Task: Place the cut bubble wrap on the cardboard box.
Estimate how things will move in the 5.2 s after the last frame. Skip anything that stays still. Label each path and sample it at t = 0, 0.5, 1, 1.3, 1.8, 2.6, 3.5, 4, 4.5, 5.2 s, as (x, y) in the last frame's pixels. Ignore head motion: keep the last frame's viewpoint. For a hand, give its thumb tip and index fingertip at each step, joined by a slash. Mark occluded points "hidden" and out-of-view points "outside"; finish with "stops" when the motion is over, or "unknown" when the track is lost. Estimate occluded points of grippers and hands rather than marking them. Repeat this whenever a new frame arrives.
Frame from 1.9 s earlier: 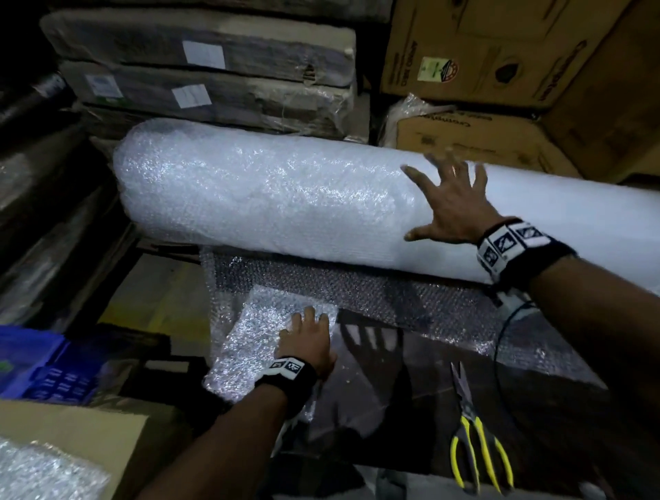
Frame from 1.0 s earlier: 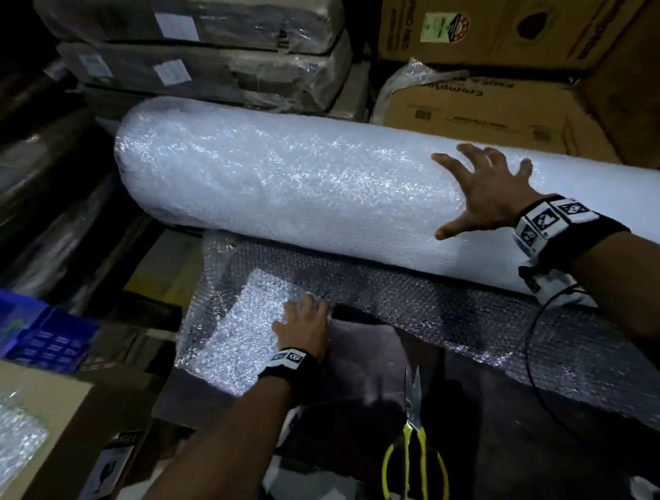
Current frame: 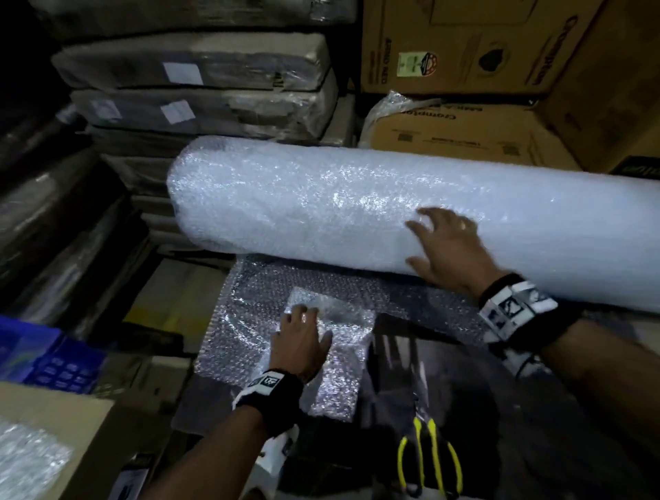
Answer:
cut square of bubble wrap: (325, 353) (309, 349) (306, 352) (308, 353) stops
large bubble wrap roll: (428, 220) (412, 218) stops
left hand: (330, 331)/(315, 312) (217, 420)/(224, 376) (205, 444)/(228, 399) (235, 401)/(243, 379) (283, 347)/(269, 338) (284, 355)/(274, 341) (272, 384)/(281, 359) (286, 354)/(313, 317) (285, 353)/(313, 316) (272, 372)/(294, 353)
right hand: (408, 261)/(410, 222) (294, 407)/(306, 374) (288, 417)/(296, 380) (316, 384)/(329, 372) (319, 400)/(328, 377) (323, 400)/(333, 377) (329, 402)/(329, 385) (337, 386)/(338, 368) (344, 359)/(352, 321) (336, 391)/(334, 363)

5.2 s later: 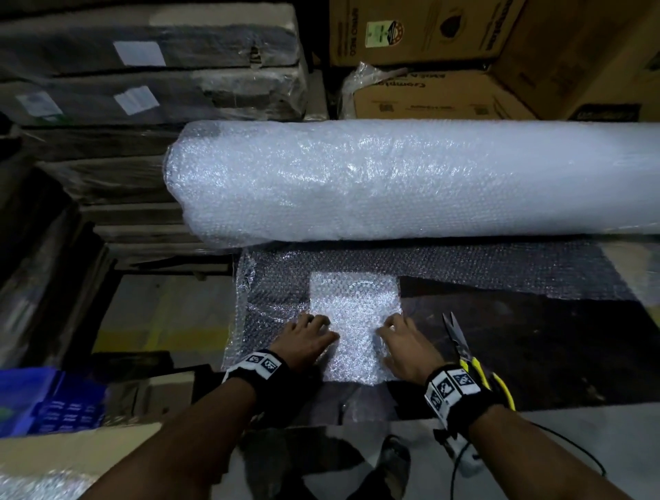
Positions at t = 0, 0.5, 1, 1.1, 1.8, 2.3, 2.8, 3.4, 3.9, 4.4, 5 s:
yellow-handled scissors: (470, 363) (476, 389) (494, 399) (497, 402) (563, 290) (564, 248) (534, 239) (504, 240) (504, 241) (491, 245) (485, 240)
left hand: (322, 352)/(336, 330) (354, 376)/(358, 338) (371, 389)/(370, 354) (372, 385)/(371, 351) (409, 305)/(397, 289) (396, 295)/(380, 285) (388, 290)/(378, 283) (396, 290)/(383, 286) (405, 303)/(390, 289) (394, 286)/(383, 283) (397, 290)/(388, 285)
right hand: (387, 354)/(377, 330) (468, 383)/(475, 381) (469, 399)/(487, 383) (469, 398)/(484, 392) (488, 307)/(502, 314) (483, 278)/(487, 296) (464, 267)/(468, 289) (438, 274)/(454, 281) (438, 264)/(447, 287) (429, 267)/(448, 284) (426, 265)/(440, 283)

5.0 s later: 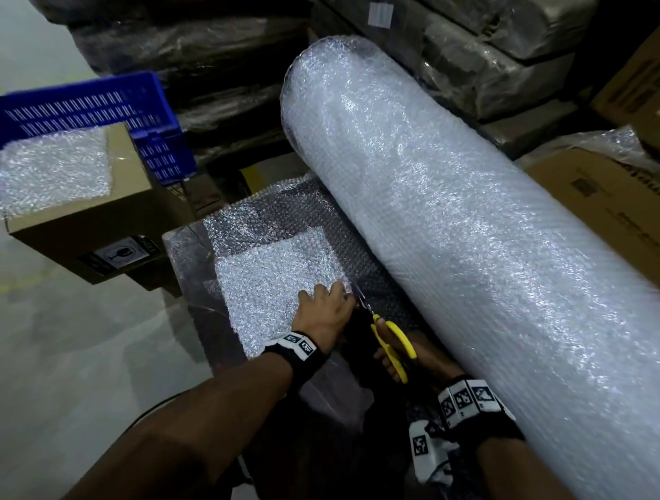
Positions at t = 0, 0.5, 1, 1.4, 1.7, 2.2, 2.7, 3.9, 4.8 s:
yellow-handled scissors: (381, 326) (369, 310) (368, 304) (364, 295) (362, 293) (356, 288) (350, 277) (335, 254) (338, 256)
left hand: (342, 312)/(344, 301) (340, 323)/(340, 310) (341, 318)/(341, 311) (337, 321)/(339, 311) (345, 305)/(339, 301) (323, 310)/(313, 260) (320, 310)/(313, 260) (323, 311)/(311, 259) (308, 297)/(315, 259)
right hand: (375, 321)/(376, 358) (359, 304)/(365, 340) (357, 298)/(367, 330) (353, 289)/(363, 321) (351, 284)/(361, 314) (338, 275)/(347, 312) (337, 267)/(349, 299) (317, 249)/(334, 276) (316, 250)/(332, 278)

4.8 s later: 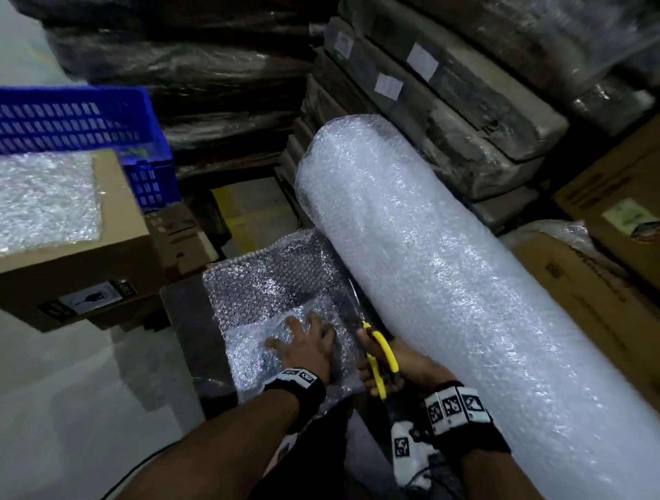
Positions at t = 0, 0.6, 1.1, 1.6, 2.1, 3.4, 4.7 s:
yellow-handled scissors: (371, 337) (342, 402) (212, 436) (148, 364) (131, 342) (124, 351) (152, 340)
cut square of bubble wrap: (291, 358) (304, 372) (291, 363) stops
left hand: (321, 364)/(327, 323) (307, 349)/(305, 321) (183, 333)/(202, 311) (196, 295)/(220, 291) (214, 297)/(230, 300) (222, 310)/(240, 302) (221, 303)/(235, 302)
right hand: (352, 331)/(362, 358) (328, 400)/(328, 446) (195, 443)/(162, 499) (119, 357)/(124, 382) (123, 332)/(105, 347) (121, 340)/(99, 355) (150, 320)/(131, 343)

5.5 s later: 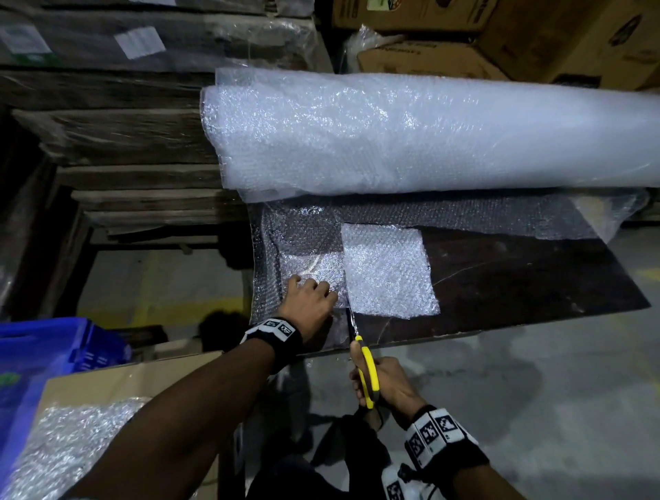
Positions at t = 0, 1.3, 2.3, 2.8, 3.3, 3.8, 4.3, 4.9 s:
yellow-handled scissors: (362, 349) (363, 337) (360, 320) (360, 312) (364, 308) (363, 306) (366, 303) (370, 301)
left hand: (324, 304)/(327, 293) (330, 300)/(333, 285) (332, 316)/(330, 304) (337, 324)/(332, 306) (335, 320)/(331, 305) (342, 349)/(349, 318) (346, 342)/(355, 310) (342, 339)/(348, 326)
right hand: (348, 341)/(350, 379) (350, 321)/(352, 364) (344, 305)/(352, 344) (345, 300)/(351, 339) (352, 289)/(357, 332) (351, 287)/(356, 332) (353, 282)/(359, 330) (359, 280)/(367, 326)

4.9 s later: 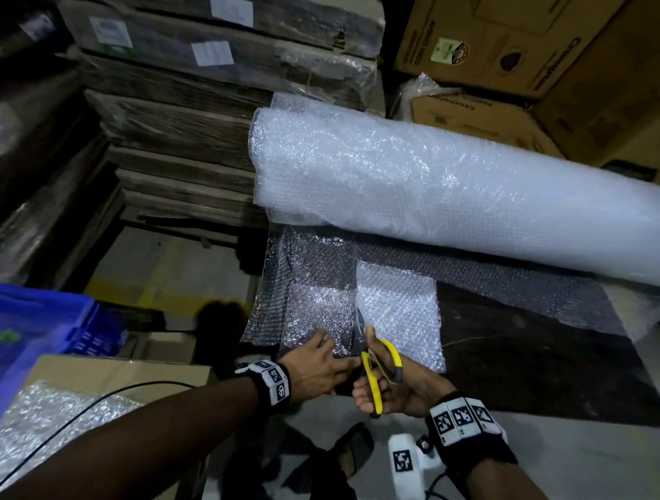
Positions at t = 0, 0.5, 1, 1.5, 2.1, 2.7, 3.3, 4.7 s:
yellow-handled scissors: (370, 355) (366, 354) (365, 356) (367, 358) (366, 362) (364, 356) (360, 358) (360, 342)
left hand: (333, 383)/(342, 371) (331, 385)/(353, 359) (331, 395)/(347, 367) (327, 379)/(331, 367) (322, 363)/(328, 342) (325, 337)/(323, 331) (325, 338)/(323, 333) (323, 345)/(323, 340)
right hand: (364, 330)/(362, 380) (359, 332)/(350, 383) (350, 345)/(355, 386) (355, 342)/(354, 387) (352, 343)/(350, 389) (356, 339)/(348, 386) (358, 337)/(340, 383) (349, 327)/(348, 369)

